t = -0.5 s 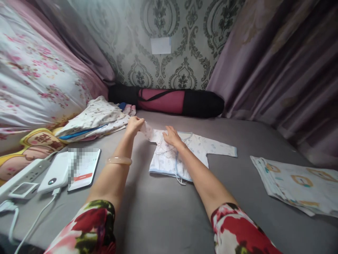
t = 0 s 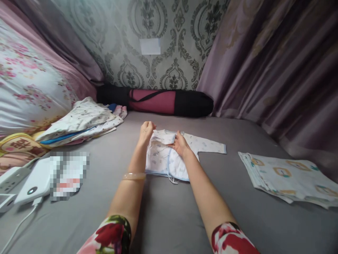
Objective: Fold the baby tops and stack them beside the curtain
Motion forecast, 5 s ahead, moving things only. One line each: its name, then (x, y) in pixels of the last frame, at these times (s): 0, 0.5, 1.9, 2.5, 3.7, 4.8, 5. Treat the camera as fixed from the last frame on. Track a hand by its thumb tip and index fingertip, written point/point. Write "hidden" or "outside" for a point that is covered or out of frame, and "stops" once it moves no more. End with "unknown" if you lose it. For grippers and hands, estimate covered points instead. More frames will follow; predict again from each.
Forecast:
left hand: (152, 122)/(154, 124) (150, 133)/(153, 128) (163, 142)/(160, 135) (165, 143)/(162, 135) (194, 148)/(193, 139) (175, 130)/(173, 133) (169, 133)/(167, 133)
right hand: (177, 131)/(170, 134) (176, 136)/(176, 131) (167, 143)/(170, 136) (173, 141)/(179, 135) (221, 147)/(221, 146) (178, 128)/(177, 129) (178, 130)/(176, 130)

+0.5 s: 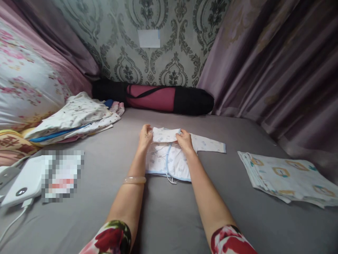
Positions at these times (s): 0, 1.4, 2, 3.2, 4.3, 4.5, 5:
left hand: (149, 131)/(151, 125) (162, 140)/(159, 133) (164, 142)/(161, 134) (194, 147)/(192, 138) (175, 129)/(172, 132) (168, 131)/(166, 131) (166, 137)/(169, 132)
right hand: (176, 134)/(176, 129) (166, 141)/(169, 135) (173, 140)/(179, 134) (221, 146)/(221, 146) (177, 127)/(177, 128) (178, 128)/(176, 129) (186, 135)/(186, 130)

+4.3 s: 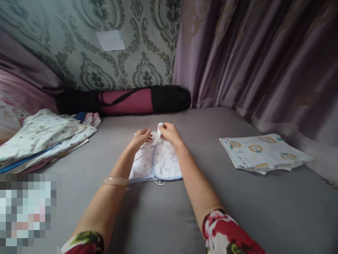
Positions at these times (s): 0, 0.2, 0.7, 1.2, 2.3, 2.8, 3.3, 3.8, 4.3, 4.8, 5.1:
left hand: (155, 130)/(154, 133) (149, 134)/(148, 134) (149, 140)/(152, 134) (147, 142)/(150, 135) (149, 144)/(147, 136) (153, 166)/(150, 153) (146, 169)/(145, 156) (127, 189)/(121, 185) (123, 191)/(129, 185) (123, 182)/(133, 177) (124, 179)/(134, 174)
right hand: (157, 127)/(157, 128) (158, 129)/(156, 129) (169, 133)/(169, 129) (164, 139)/(169, 131) (162, 141)/(163, 133) (161, 165)/(163, 151) (168, 167)/(168, 154) (190, 182)/(192, 183) (186, 177)/(184, 180) (186, 174)/(176, 172) (185, 172)/(174, 169)

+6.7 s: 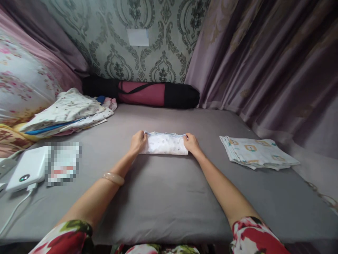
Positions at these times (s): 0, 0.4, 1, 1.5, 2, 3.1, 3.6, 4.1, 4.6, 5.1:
left hand: (146, 134)/(145, 137) (145, 134)/(144, 134) (144, 132)/(139, 134) (170, 145)/(168, 137) (171, 146)/(169, 138) (160, 146)/(158, 136) (161, 146)/(158, 136) unknown
right hand: (184, 137)/(183, 136) (185, 136)/(184, 136) (191, 134)/(187, 138) (187, 142)/(188, 140) (187, 137)/(186, 137) (163, 147)/(158, 140) (180, 134)/(174, 132) (179, 131)/(177, 132) (176, 133)/(181, 138) (173, 136)/(171, 131)

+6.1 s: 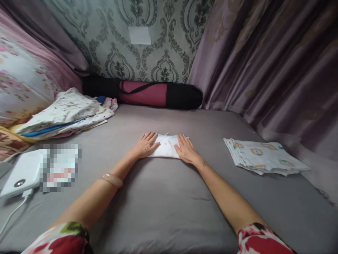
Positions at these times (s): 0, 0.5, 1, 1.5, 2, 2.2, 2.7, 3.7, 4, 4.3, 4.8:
left hand: (159, 143)/(157, 134) (158, 140)/(158, 133) (147, 135)/(148, 130) (162, 145)/(162, 139) (163, 144)/(161, 136) (161, 141)/(160, 134) (156, 139)/(155, 136) (155, 151)/(163, 144) (168, 148)/(170, 140) (170, 148)/(171, 139) (165, 148)/(162, 139)
right hand: (176, 145)/(179, 137) (173, 143)/(176, 135) (158, 145)/(161, 137) (164, 145)/(164, 137) (172, 143)/(175, 136) (174, 141)/(175, 135) (181, 141)/(179, 138) (182, 154)/(175, 145) (170, 148)/(170, 139) (173, 146)/(171, 138) (182, 147)/(184, 138)

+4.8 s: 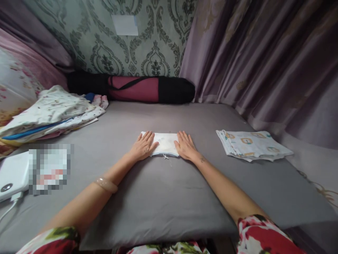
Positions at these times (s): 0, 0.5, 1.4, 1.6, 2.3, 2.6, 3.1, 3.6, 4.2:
white baby top with blue trim: (165, 144) (164, 144) (164, 145) (164, 144) (163, 145) (162, 144) (164, 145) (173, 142) (257, 137)
left hand: (158, 143)/(156, 134) (143, 136)/(145, 131) (135, 136)/(139, 132) (137, 136)/(141, 132) (151, 145)/(152, 139) (150, 145)/(152, 139) (145, 142)/(140, 146) (162, 133)/(158, 133) (241, 134)/(235, 130)
right hand: (175, 141)/(178, 133) (161, 139)/(161, 130) (139, 142)/(142, 133) (139, 141)/(142, 133) (162, 140)/(165, 132) (170, 141)/(173, 134) (187, 142)/(188, 149) (197, 145)/(196, 148) (282, 140)/(280, 139)

